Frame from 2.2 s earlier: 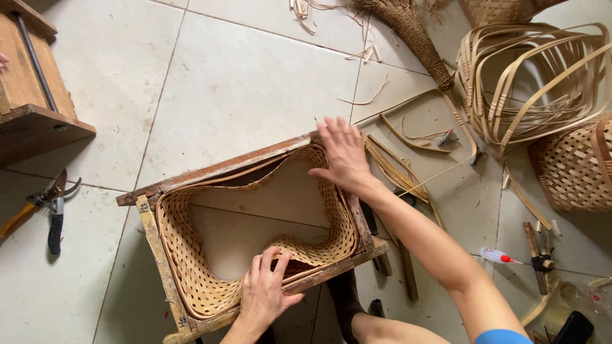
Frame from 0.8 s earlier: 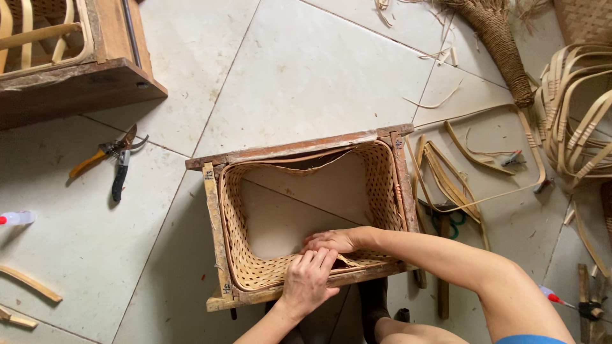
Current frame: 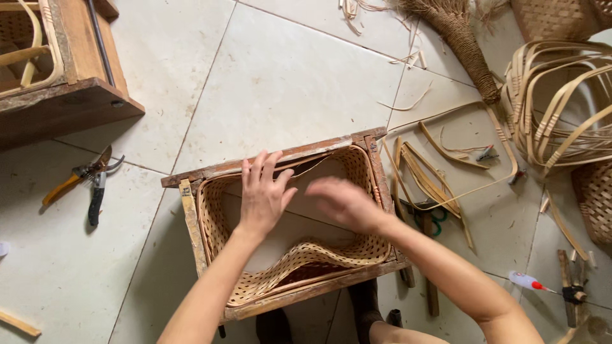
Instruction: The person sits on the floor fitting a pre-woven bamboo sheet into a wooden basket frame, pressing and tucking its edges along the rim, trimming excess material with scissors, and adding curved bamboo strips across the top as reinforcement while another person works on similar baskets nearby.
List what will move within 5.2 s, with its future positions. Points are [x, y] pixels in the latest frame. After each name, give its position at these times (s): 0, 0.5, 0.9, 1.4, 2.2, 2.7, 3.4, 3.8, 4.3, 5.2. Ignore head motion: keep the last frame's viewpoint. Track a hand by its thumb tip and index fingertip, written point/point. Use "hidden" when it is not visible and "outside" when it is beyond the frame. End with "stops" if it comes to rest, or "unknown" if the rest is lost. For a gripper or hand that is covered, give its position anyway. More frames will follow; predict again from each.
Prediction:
woven bamboo sheet: [289, 226] [289, 228] [290, 226] [289, 228] [282, 234] [278, 235] [292, 224] stops
rectangular bamboo hoop: [449, 157] [449, 157] [449, 157] [449, 157] [449, 157] [449, 157] [482, 136] [313, 192] [302, 211] [290, 212]
left hand: [294, 192]/[288, 178] [282, 184]/[277, 188] [325, 306]/[317, 255] [330, 303]/[319, 253] [289, 181]/[279, 156] [284, 174]/[272, 157] [341, 227]/[342, 201] [331, 244]/[334, 239] [329, 254]/[335, 250] [313, 251]/[312, 251]
right hand: [323, 210]/[313, 194] [363, 146]/[347, 126] [299, 262]/[285, 248] [302, 276]/[289, 264] [272, 184]/[276, 183] [311, 188]/[305, 183] [508, 267]/[487, 261] [412, 143]/[416, 112] [322, 156]/[321, 154] [342, 159]/[351, 156]

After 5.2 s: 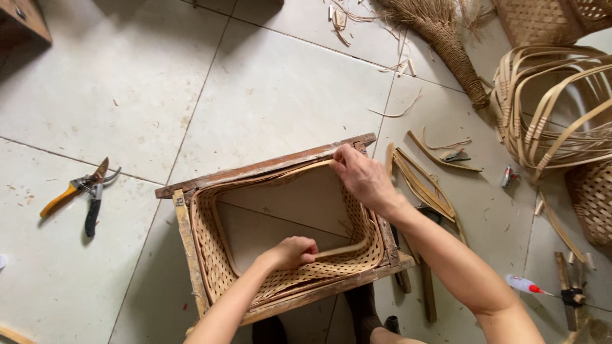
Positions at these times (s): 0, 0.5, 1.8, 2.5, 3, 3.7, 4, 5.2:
wooden-handled hammer: [427, 282] [427, 282] [427, 282] [427, 282] [427, 282] [427, 282] [434, 260] [416, 279]
left hand: [311, 259]/[310, 258] [268, 205]/[266, 188] [267, 210]/[272, 208] [248, 270]/[246, 264] [252, 269]/[254, 275] [315, 289]/[318, 278] [324, 288]/[325, 277] [321, 280]/[320, 271]
right hand: [337, 167]/[346, 163] [350, 172]/[337, 163] [311, 262]/[310, 262] [298, 257]/[299, 248] [312, 271]/[299, 272] [427, 208]/[420, 201] [425, 220]/[426, 209] [422, 239]/[425, 221]

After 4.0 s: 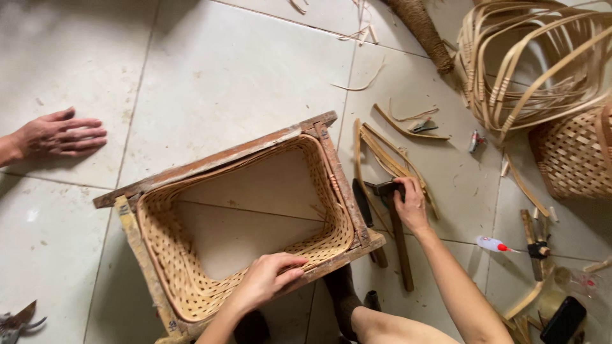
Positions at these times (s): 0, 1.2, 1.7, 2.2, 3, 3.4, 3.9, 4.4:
green-handled scissors: [388, 193] [386, 194] [401, 202] [361, 248] [339, 254] [331, 252] [329, 250] [318, 253]
wooden-handled hammer: [400, 234] [378, 255] stops
left hand: [300, 271]/[302, 260] [297, 264]/[296, 254] [300, 253]/[297, 244] [300, 257]/[299, 255] [292, 266]/[291, 258] [281, 267]/[285, 261] stops
right hand: [397, 190]/[397, 179] [396, 208]/[397, 191] [407, 210]/[416, 198] [376, 259]/[372, 230] [348, 267]/[349, 241] [341, 265]/[339, 238] [342, 267]/[338, 236] [333, 273]/[329, 238]

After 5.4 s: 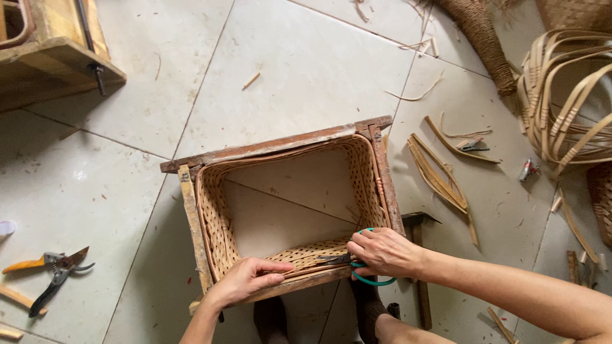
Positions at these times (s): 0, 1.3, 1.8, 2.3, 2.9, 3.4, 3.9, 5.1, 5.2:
green-handled scissors: [356, 259] [344, 262] [338, 260] [328, 260] [319, 264] [316, 266] [310, 266] [299, 268] [298, 268]
left hand: [281, 279]/[290, 267] [280, 271]/[287, 266] [281, 270]/[288, 265] [283, 268]/[288, 262] [260, 285]/[262, 275] [266, 277]/[267, 271] [262, 279]/[263, 272] [253, 275]/[256, 269] [252, 274]/[256, 268]
right hand: [356, 279]/[359, 251] [343, 282]/[348, 250] [333, 279]/[344, 250] [328, 279]/[334, 248] [317, 283]/[327, 253] [313, 286]/[326, 255] [307, 287]/[319, 255] [296, 288]/[310, 255] [295, 287]/[308, 254]

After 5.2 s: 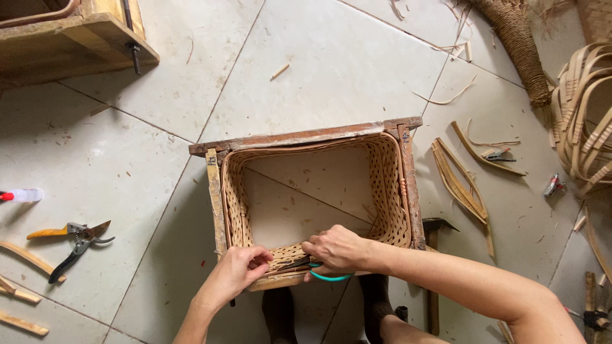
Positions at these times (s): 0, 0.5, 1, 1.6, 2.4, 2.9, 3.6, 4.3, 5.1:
green-handled scissors: [313, 264] [311, 263] [306, 264] [298, 265] [287, 266] [452, 172] [438, 199] stops
left hand: [266, 265]/[270, 259] [268, 261]/[270, 254] [267, 263]/[271, 250] [267, 264]/[272, 246] [257, 247]/[263, 238] [306, 271]/[306, 263] [311, 254]/[309, 244] [310, 238]/[309, 234] [307, 232]/[303, 233]
right hand: [307, 282]/[321, 251] [305, 283]/[318, 252] [301, 283]/[312, 249] [298, 285]/[308, 251] [282, 284]/[292, 255] [440, 171]/[449, 177] [318, 255]/[317, 244] [324, 231]/[319, 227] [316, 233]/[318, 229]

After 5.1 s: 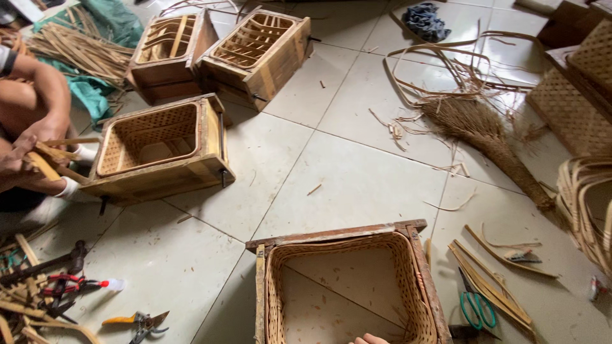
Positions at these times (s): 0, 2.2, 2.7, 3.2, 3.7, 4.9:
rectangular bamboo hoop: hidden outside outside [352, 218] [379, 288] [357, 290]
left hand: outside outside/[350, 343] outside/[366, 326] [306, 307]/[319, 300] [281, 338]/[282, 320] outside
right hand: outside [608, 253]/[610, 247] [560, 221]/[562, 221] [380, 328]/[370, 290] outside outside

